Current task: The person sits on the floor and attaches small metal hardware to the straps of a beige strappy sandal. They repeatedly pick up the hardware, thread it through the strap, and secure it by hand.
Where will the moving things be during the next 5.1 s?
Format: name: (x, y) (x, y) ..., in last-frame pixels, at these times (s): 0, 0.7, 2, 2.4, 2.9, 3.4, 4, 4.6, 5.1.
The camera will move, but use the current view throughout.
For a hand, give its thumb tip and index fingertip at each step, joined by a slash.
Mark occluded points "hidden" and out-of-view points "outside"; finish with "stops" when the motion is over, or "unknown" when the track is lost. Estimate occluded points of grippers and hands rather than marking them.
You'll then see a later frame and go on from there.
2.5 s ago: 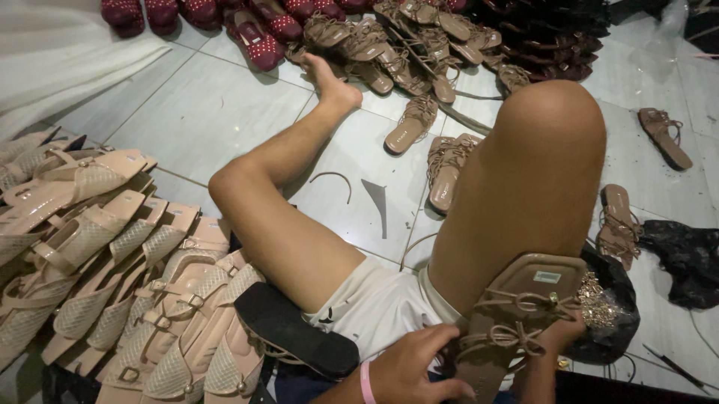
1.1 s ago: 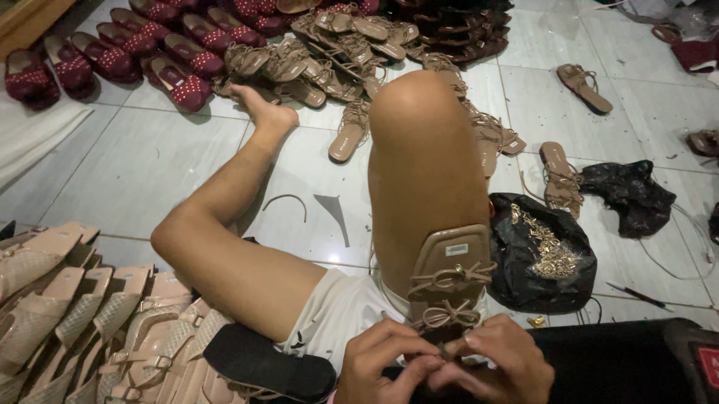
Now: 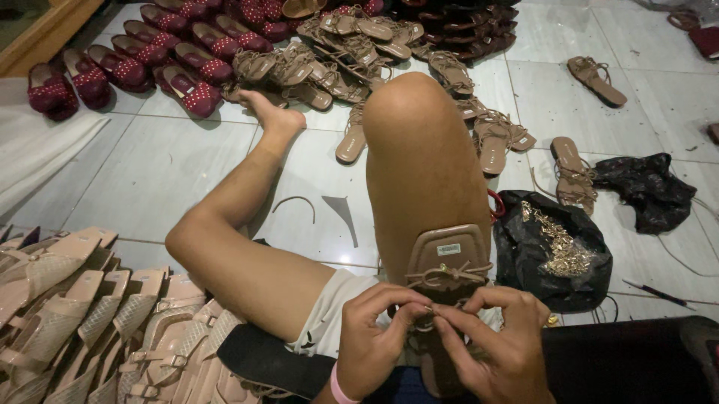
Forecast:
beige strappy sandal with bows: (447, 309) (472, 310) (486, 306) (472, 308) (461, 313) (453, 309) (450, 309) stops
beige strappy sandal with black sole: (275, 361) (307, 347) (290, 357) stops
left hand: (420, 305)/(423, 300) (344, 202)/(346, 198) (376, 216)/(376, 219) (371, 217)/(369, 216) (374, 275)/(377, 276) (423, 320)/(424, 316) (424, 329)/(429, 323) (425, 336)/(430, 322) (421, 332)/(424, 325)
right hand: (441, 325)/(443, 305) (485, 330)/(486, 314) (490, 327)/(490, 316) (477, 332)/(478, 314) (456, 335)/(460, 319) (446, 343)/(446, 323) (443, 348)/(443, 327) (440, 344)/(445, 331) (436, 343)/(438, 320)

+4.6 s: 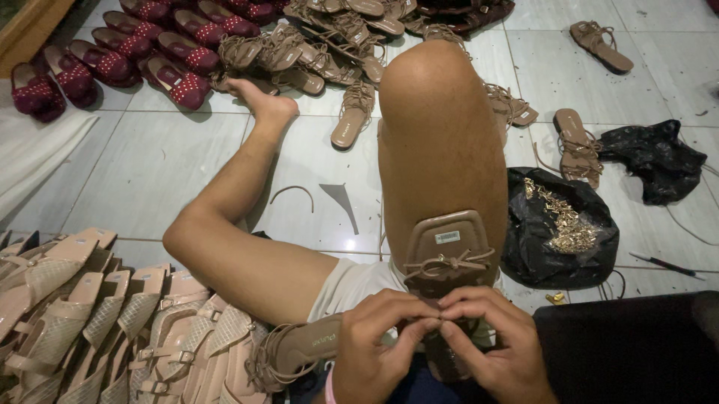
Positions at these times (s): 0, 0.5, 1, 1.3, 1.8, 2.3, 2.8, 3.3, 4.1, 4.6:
small gold metal strap tip: hidden hidden hidden (410, 318) (421, 324) (422, 328) (423, 323) (424, 319) stops
left hand: (428, 323)/(433, 308) (424, 318)/(427, 311) (419, 323)/(420, 312) (404, 322)/(405, 308) (407, 324)/(408, 318) (418, 330)/(411, 320) (419, 324)/(415, 316) (418, 320)/(416, 311) (407, 314)/(413, 305) (411, 317)/(415, 306)
right hand: (445, 328)/(449, 315) (440, 327)/(441, 304) (439, 324)/(442, 311) (439, 327)/(443, 312) (431, 338)/(436, 322) (430, 340)/(433, 324) (431, 339)/(435, 321) (433, 335)/(435, 313) (436, 330)/(437, 309) (445, 335)/(435, 313)

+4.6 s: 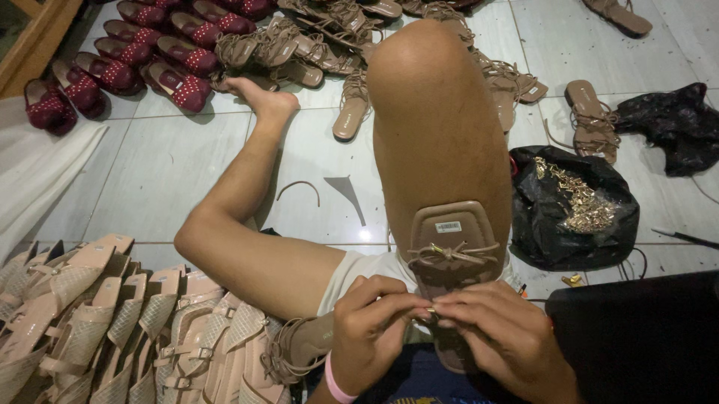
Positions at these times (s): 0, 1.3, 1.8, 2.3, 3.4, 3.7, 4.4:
beige strappy sandal with bows: (454, 285) (468, 285) (479, 282) (483, 279) (461, 283) (461, 283) (453, 282)
small gold metal strap tip: (431, 311) (430, 296) stops
small gold metal strap tip: hidden hidden hidden hidden hidden (552, 205) (472, 287)
left hand: (419, 311)/(422, 300) (376, 184)/(369, 183) (381, 195)/(383, 184) (378, 209)/(380, 200) (385, 191)/(382, 183) (355, 205)/(354, 199) (443, 293)/(449, 277)
right hand: (454, 327)/(444, 305) (502, 289)/(495, 276) (522, 300)/(508, 290) (547, 212)/(534, 209) (558, 184)/(565, 177) (556, 190)/(561, 180) (483, 305)/(483, 287)

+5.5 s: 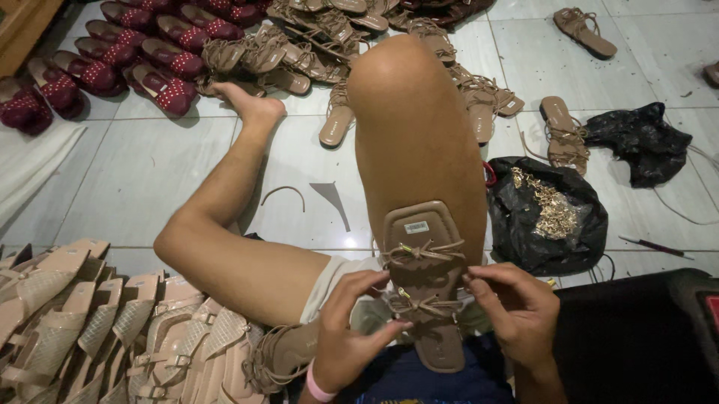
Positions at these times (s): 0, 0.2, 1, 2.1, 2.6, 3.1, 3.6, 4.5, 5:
beige strappy sandal with bows: (427, 285) (431, 285) (431, 285) (428, 283) (427, 285) (410, 281) (409, 290) (444, 315) (435, 315)
small gold metal strap tip: (469, 275) (475, 275) (470, 274) (450, 314) hidden hidden hidden hidden hidden
left hand: (405, 328)/(381, 274) (368, 324)/(357, 305) (365, 332)/(366, 327) (440, 323)/(438, 308) (437, 320)/(414, 278) (417, 311)/(418, 291) (456, 340)/(454, 325) (441, 349)/(441, 329) (441, 345)/(429, 293)
right hand: (476, 282)/(476, 269) (484, 282)/(483, 269) (479, 283)/(478, 270) (449, 312)/(458, 305) (461, 294)/(468, 292) (453, 293)/(458, 287) (482, 303)/(488, 299) (467, 325)/(473, 317) (457, 328)/(459, 321)

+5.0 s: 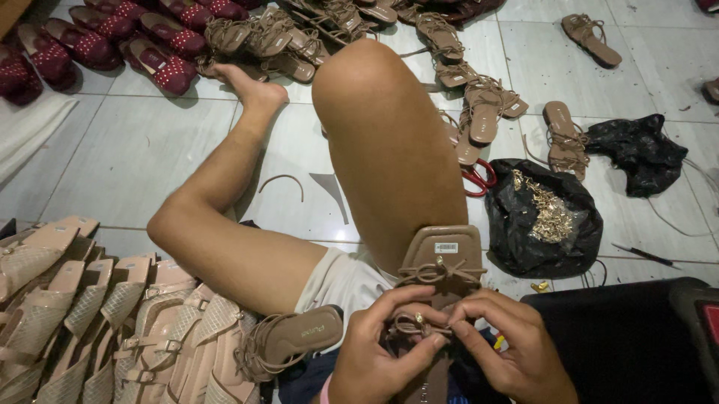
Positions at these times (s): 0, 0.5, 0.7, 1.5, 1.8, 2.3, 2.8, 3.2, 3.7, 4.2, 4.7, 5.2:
small gold metal strap tip: hidden (444, 326) (440, 330) hidden hidden hidden hidden hidden (432, 336) (431, 334) (433, 336) (435, 339)
left hand: (438, 341)/(429, 289) (435, 336)/(430, 290) (434, 337)/(430, 300) (428, 336)/(424, 323) (422, 331)/(418, 323) (418, 329)/(413, 326) (417, 333)/(412, 327) (416, 349)/(415, 325) (426, 350)/(425, 328) (424, 345)/(419, 330) stops
right hand: (455, 326)/(457, 319) (449, 325)/(450, 322) (447, 325)/(447, 321) (441, 330)/(443, 315) (441, 333)/(440, 320) (434, 340)/(438, 321) (431, 339)/(436, 320) (441, 336)/(440, 322) (441, 337)/(442, 323) (440, 340)/(440, 317) (452, 339)/(444, 322) (450, 340)/(447, 330)

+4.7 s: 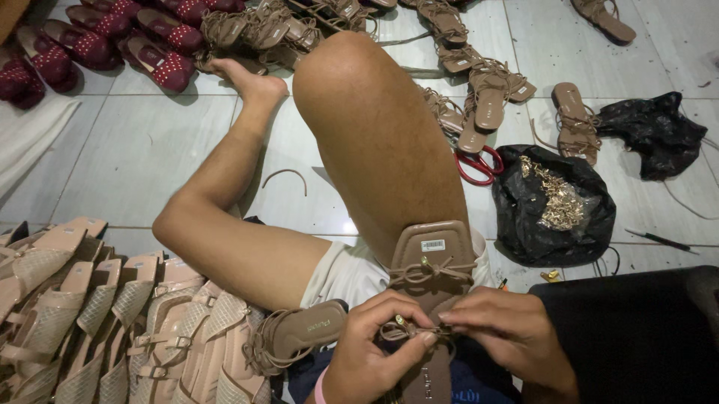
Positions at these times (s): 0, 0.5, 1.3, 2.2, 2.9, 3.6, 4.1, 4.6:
small gold metal strap tip: (438, 329) (440, 331) hidden hidden (448, 328) (443, 323) (445, 320) (446, 317)
left hand: (428, 341)/(425, 325) (430, 341)/(426, 327) (439, 343)/(434, 329) (437, 331)/(428, 308) (445, 344)/(431, 326) (396, 357)/(434, 321) (420, 344)/(430, 323) (440, 342)/(434, 322)
right hand: (457, 331)/(449, 314) (456, 332)/(451, 322) (466, 329)/(457, 324) (457, 327)/(456, 315) (457, 327)/(459, 318) (452, 330)/(453, 316) (473, 319)/(468, 310) (455, 321)/(457, 308)

